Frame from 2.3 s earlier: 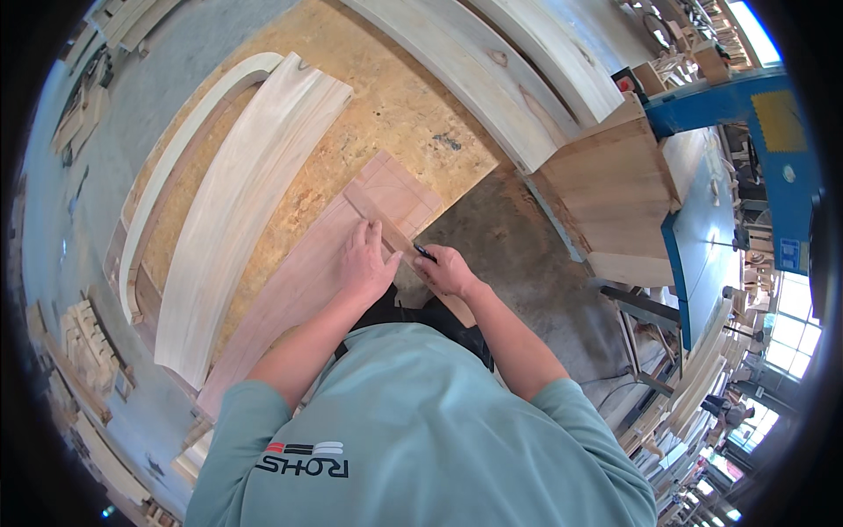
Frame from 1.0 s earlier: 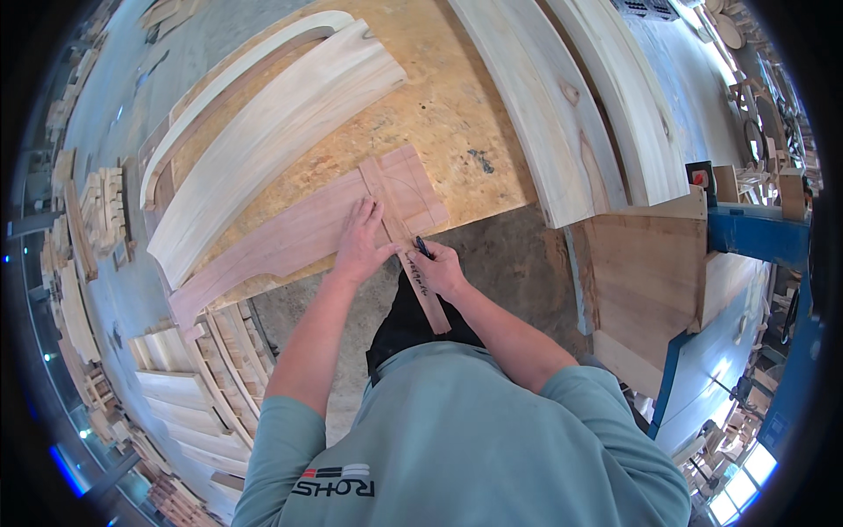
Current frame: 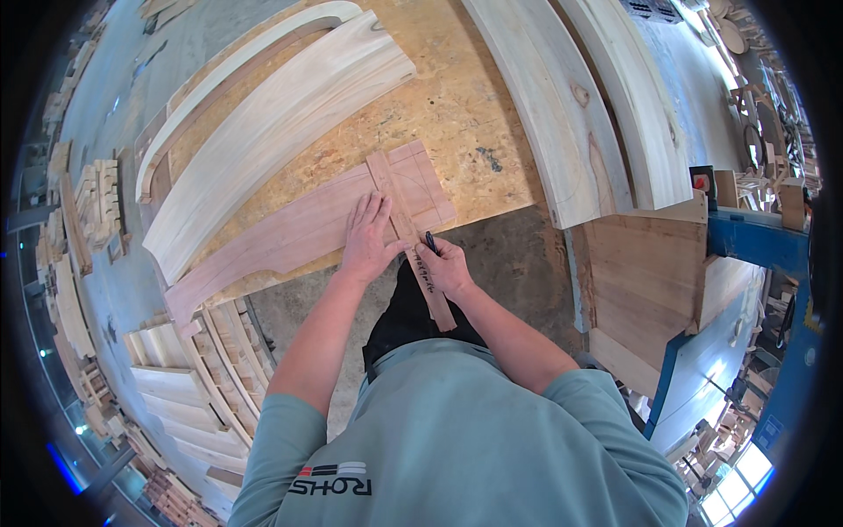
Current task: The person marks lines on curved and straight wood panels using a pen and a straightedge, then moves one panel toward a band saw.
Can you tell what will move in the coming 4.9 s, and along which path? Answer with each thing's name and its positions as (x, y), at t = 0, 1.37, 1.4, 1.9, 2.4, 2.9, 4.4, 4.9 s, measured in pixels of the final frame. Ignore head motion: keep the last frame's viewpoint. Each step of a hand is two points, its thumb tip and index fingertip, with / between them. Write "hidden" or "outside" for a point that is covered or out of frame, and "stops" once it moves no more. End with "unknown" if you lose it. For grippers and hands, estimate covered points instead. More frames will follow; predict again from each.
black marker pen: (431, 244) (450, 234) (458, 231) (445, 229) (446, 226) (438, 241) stops
right hand: (418, 245)/(413, 241) (436, 232)/(433, 240) (442, 227)/(439, 236) (440, 230)/(441, 227) (440, 229)/(441, 226) (432, 242)/(436, 248) (419, 242)/(416, 237) (419, 241)/(416, 239)

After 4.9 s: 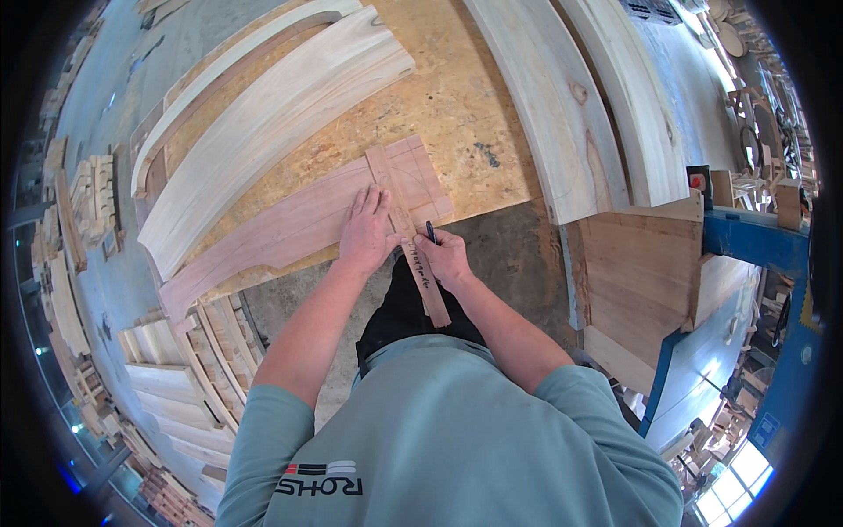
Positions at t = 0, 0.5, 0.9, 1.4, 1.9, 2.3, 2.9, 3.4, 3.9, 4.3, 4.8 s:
thin wooden straightedge strip: (407, 237) (409, 237) (410, 236) (411, 236) (409, 230) (498, 189) (506, 225) (492, 416) (478, 486) (501, 523) outside
black marker pen: (432, 233) (460, 225) (440, 232) (445, 230) (438, 262) (515, 225) (516, 300) (448, 444) (458, 476) (487, 510) (552, 525)
right hand: (416, 236)/(413, 234) (450, 214)/(448, 223) (433, 232)/(432, 223) (434, 232)/(437, 231) (427, 271)/(432, 271) (502, 229)/(502, 231) (502, 296)/(496, 297) (461, 434)/(455, 433) (470, 479)/(469, 473) (497, 511)/(497, 505) (557, 526)/(557, 521)

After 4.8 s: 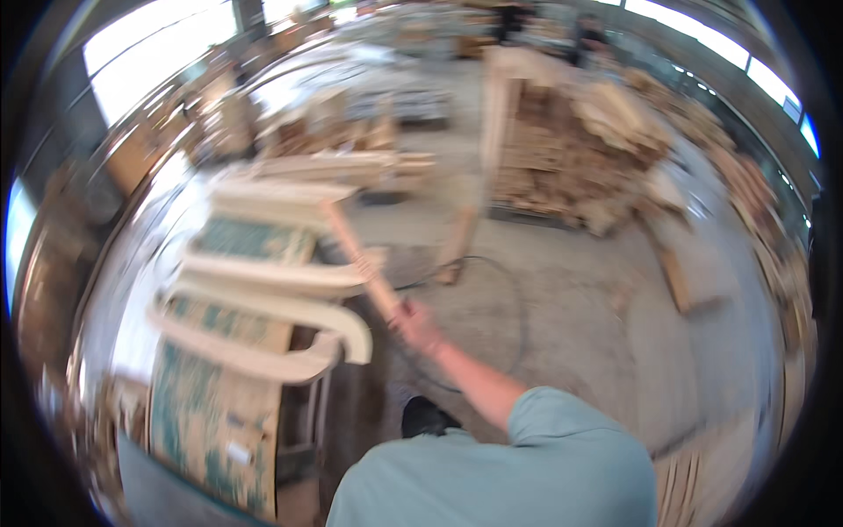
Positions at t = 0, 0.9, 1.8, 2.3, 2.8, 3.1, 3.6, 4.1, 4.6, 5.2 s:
thin wooden straightedge strip: (365, 267) (260, 249) hidden hidden hidden hidden hidden hidden hidden hidden
black marker pen: (406, 310) (288, 259) outside outside hidden hidden hidden hidden hidden hidden
left hand: (341, 471)/(343, 479) (429, 494)/(437, 495) (555, 512)/(555, 505) outside unknown
right hand: (395, 305)/(393, 315) (290, 267)/(296, 270) (375, 473)/(371, 462) outside unknown

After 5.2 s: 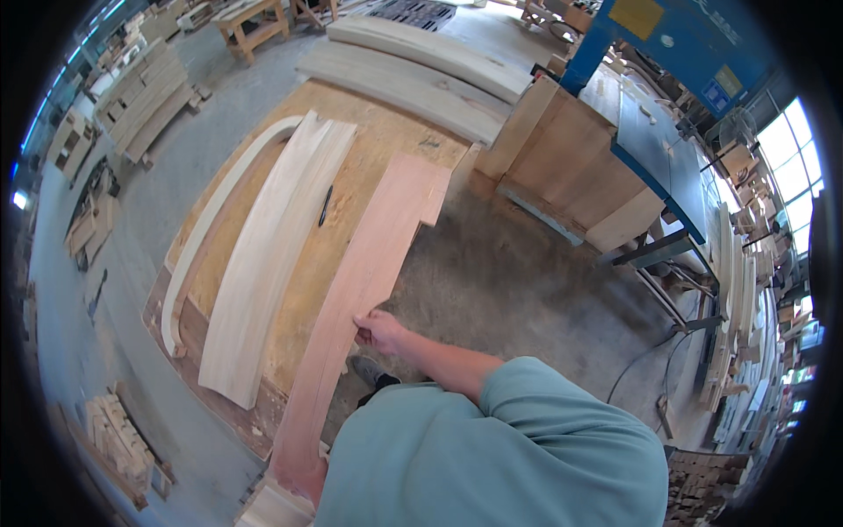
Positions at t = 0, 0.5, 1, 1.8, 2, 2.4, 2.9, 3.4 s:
pinkish shaped plywood panel: (353, 296) (470, 130) (558, 192) (616, 196) (618, 186) (617, 179) (632, 162) (630, 165)
left hand: (312, 460)/(270, 467) (386, 364)/(358, 340) (419, 279)/(413, 274) (567, 111)/(562, 108) (543, 82)/(536, 82) (516, 85)/(502, 86) (507, 93)/(498, 92) (518, 95)/(516, 93)
right hand: (353, 315)/(349, 317) (492, 166)/(465, 167) (582, 240)/(575, 249) (626, 219)/(621, 236) (628, 208)/(624, 225) (627, 199)/(623, 214) (636, 168)/(631, 182) (636, 172)/(628, 186)

